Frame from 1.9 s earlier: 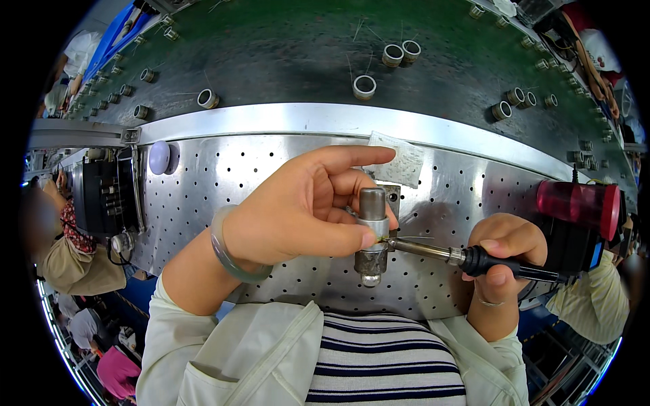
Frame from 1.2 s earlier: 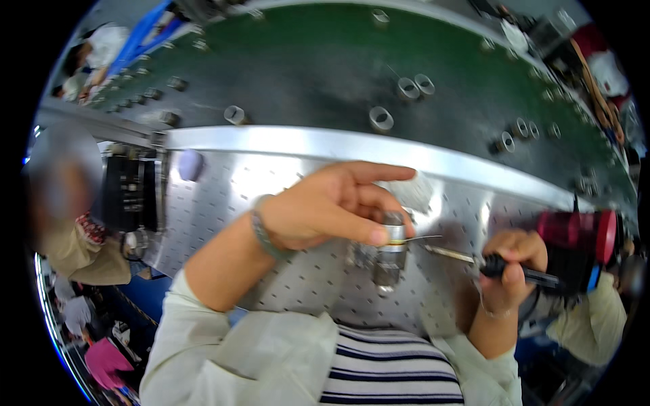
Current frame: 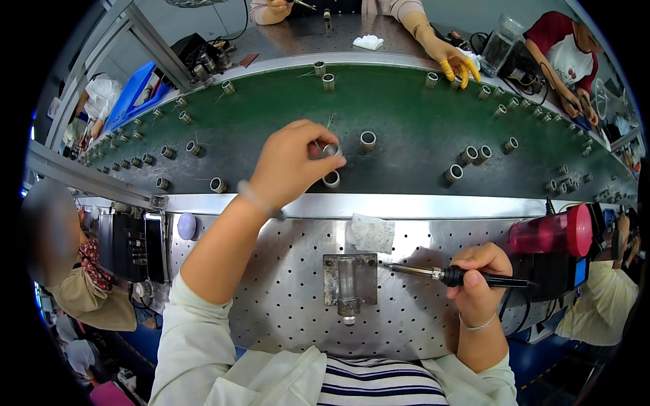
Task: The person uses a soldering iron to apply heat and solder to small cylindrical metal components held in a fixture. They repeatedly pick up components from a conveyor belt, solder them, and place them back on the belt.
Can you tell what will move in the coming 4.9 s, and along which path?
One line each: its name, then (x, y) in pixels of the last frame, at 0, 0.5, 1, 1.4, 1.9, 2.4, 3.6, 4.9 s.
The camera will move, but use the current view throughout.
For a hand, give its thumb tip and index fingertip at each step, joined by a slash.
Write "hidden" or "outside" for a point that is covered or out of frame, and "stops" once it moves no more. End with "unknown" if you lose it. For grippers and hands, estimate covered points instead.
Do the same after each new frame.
black-handled soldering iron: (452, 275) (446, 274) (429, 291) (430, 297) (430, 294) (431, 301) (434, 294) (436, 296)
small metal cylinder with wire leads: (331, 152) (347, 282) (351, 285) (351, 284) (351, 284) (353, 285) (356, 284) (359, 284)
left hand: (339, 167)/(334, 152) (335, 286)/(375, 234) (349, 290)/(370, 252) (346, 294)/(352, 280) (345, 298)/(344, 286) (347, 287)/(375, 245) (347, 291)/(374, 239) (354, 290)/(376, 236)
right hand: (467, 272)/(466, 267) (463, 271)/(461, 266) (439, 297)/(445, 281) (441, 300)/(444, 284) (439, 300)/(444, 282) (435, 310)/(441, 288) (445, 301)/(449, 280) (443, 306)/(450, 283)

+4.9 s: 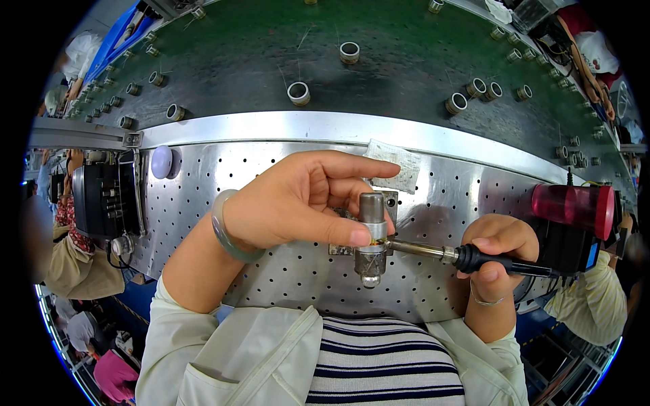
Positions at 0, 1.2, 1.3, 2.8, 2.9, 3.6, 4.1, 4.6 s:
black-handled soldering iron: (467, 258) (468, 257) (474, 255) (488, 223) (490, 224) (488, 242) (470, 253) (468, 254)
small metal cylinder with wire leads: (373, 233) (376, 232) (376, 232) (171, 71) stops
small metal cylinder with wire leads: (349, 52) (349, 52) (349, 52) (349, 52) (349, 52) (383, 227) stops
left hand: (364, 242)/(392, 171) (372, 243)/(392, 169) (374, 242)/(392, 169) (290, 55)/(302, 22) (316, 61)/(339, 26) (368, 241)/(394, 199) (367, 237)/(384, 206) (363, 250)/(368, 234)
right hand: (476, 272)/(485, 243) (476, 271)/(486, 241) (484, 268)/(490, 239) (512, 224)/(503, 215) (511, 223)/(503, 215) (507, 242)/(503, 230) (485, 256)/(487, 239) (479, 263)/(484, 240)

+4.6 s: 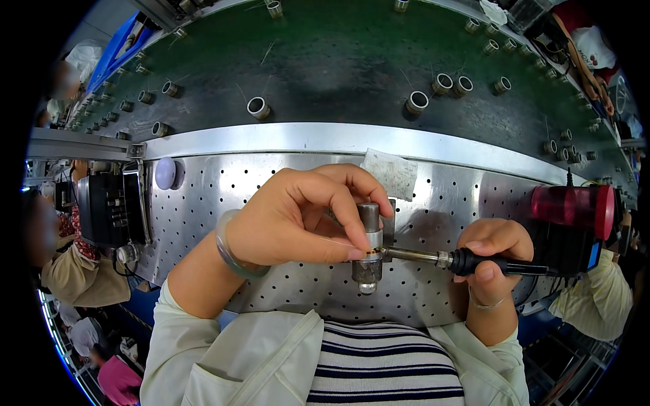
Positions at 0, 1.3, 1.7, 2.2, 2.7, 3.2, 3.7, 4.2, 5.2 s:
black-handled soldering iron: (462, 262) (464, 258) (469, 256) (501, 239) (565, 268) (544, 255) (524, 239) (521, 249) (473, 262)
small metal cylinder with wire leads: (371, 242) (374, 240) (374, 238) (366, 158) (466, 187) (512, 204) stops
small metal cylinder with wire leads: (442, 83) (442, 83) (442, 83) (442, 83) (442, 83) (442, 83) (442, 83) (398, 172) (390, 245)
left hand: (357, 260)/(361, 245) (360, 246)/(359, 193) (360, 247)/(374, 179) (354, 172)/(367, 137) (479, 204)/(506, 186) (397, 110)/(397, 67) (424, 94)/(406, 49) (363, 172)/(385, 154) (376, 248)/(391, 195)
right hand: (473, 270)/(478, 247) (474, 265)/(480, 243) (482, 263)/(484, 242) (506, 248)/(515, 231) (564, 284)/(576, 264) (548, 267)/(557, 249) (530, 248)/(538, 234) (529, 265)/(535, 240) (486, 270)/(488, 250)

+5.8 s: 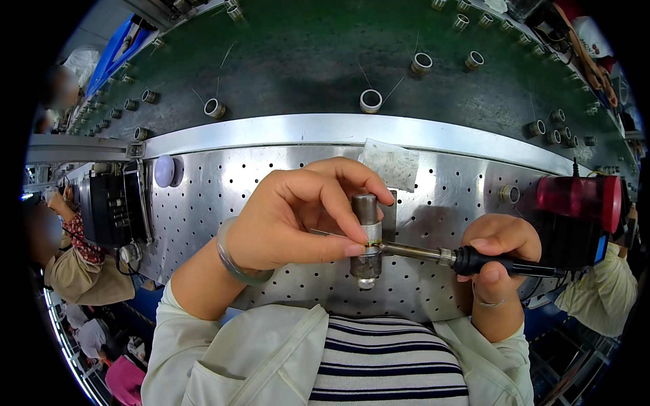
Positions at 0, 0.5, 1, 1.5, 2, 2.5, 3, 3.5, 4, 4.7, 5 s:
black-handled soldering iron: (466, 260) (467, 259) (466, 259) (488, 253) (476, 254) (478, 253) (476, 258) (479, 256) (479, 260) (488, 254) (501, 245)
small metal cylinder with wire leads: (370, 234) (371, 234) (371, 234) (373, 235) (378, 234) (382, 234) (385, 234) (387, 234) (391, 234) stops
left hand: (358, 256)/(355, 239) (362, 258)/(359, 242) (364, 234)/(388, 167) (363, 250)/(391, 163) (367, 246)/(387, 172) (368, 243)/(389, 170) (372, 244)/(392, 163) (379, 245)/(391, 161) (381, 244)/(393, 162) (392, 244)/(398, 164) (387, 234)/(404, 158)
right hand: (475, 274)/(484, 245) (474, 271)/(485, 242) (468, 272)/(481, 245) (507, 260)/(504, 236) (492, 268)/(492, 240) (492, 264)/(494, 238) (480, 273)/(492, 242) (487, 272)/(497, 242) (483, 274)/(492, 245) (500, 265)/(504, 238) (520, 248)/(514, 229)

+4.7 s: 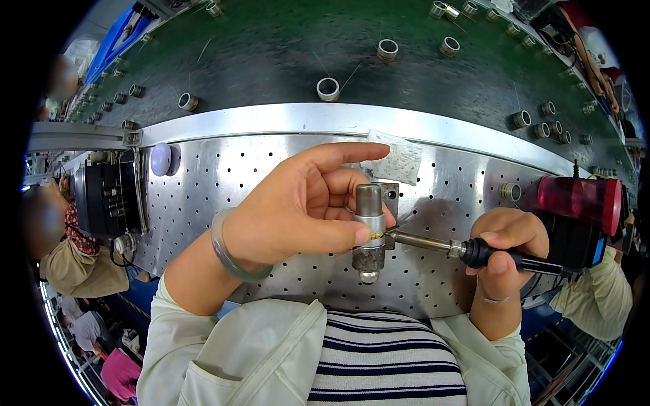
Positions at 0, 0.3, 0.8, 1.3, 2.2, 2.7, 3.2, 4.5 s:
black-handled soldering iron: (476, 253) (492, 244) (473, 252) (471, 253) (506, 236) (491, 223) (509, 224) (502, 226)
small metal cylinder with wire leads: (371, 226) (369, 228) (373, 226) (375, 225) (303, 63) (209, 63) (160, 72) (160, 72)
small metal cylinder with wire leads: (387, 50) (387, 50) (387, 50) (387, 50) (387, 50) (387, 50) (400, 41) (401, 159)
left hand: (371, 238)/(384, 155) (364, 227)/(390, 148) (367, 231)/(393, 159) (368, 230)/(390, 159) (310, 79)/(319, 57) (193, 45)/(173, 36) (375, 67)/(370, 51) (357, 157)/(379, 140)
right hand: (489, 265)/(495, 236) (511, 248)/(507, 228) (483, 268)/(489, 237) (478, 268)/(489, 237) (533, 239)/(523, 225) (512, 220)/(507, 213) (531, 221)/(522, 216) (525, 227)/(515, 215)

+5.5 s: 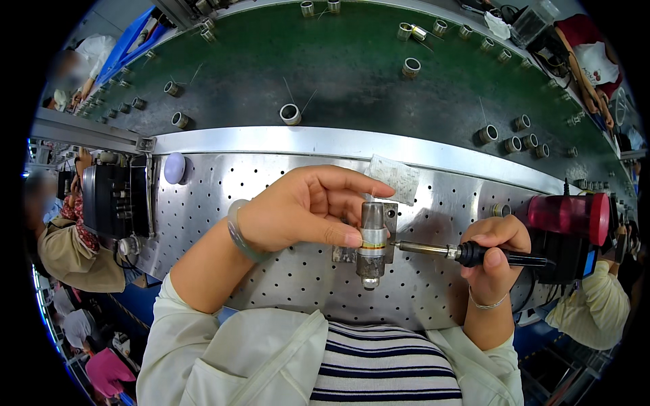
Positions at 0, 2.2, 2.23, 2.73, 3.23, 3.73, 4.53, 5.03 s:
small metal cylinder with wire leads: (373, 239) (386, 239) (386, 239) (386, 232) (380, 231) stops
left hand: (354, 242)/(385, 193) (378, 240)/(380, 232) (379, 239)/(381, 231) (370, 244)/(370, 236) (372, 238)/(371, 233) (376, 232)/(372, 224) (374, 239)/(378, 231) (374, 235)/(377, 226)
right hand: (487, 254)/(484, 241) (475, 264)/(477, 245) (475, 264)/(477, 245) (474, 270)/(476, 248) (475, 268)/(476, 245) (477, 267)/(478, 246) stops

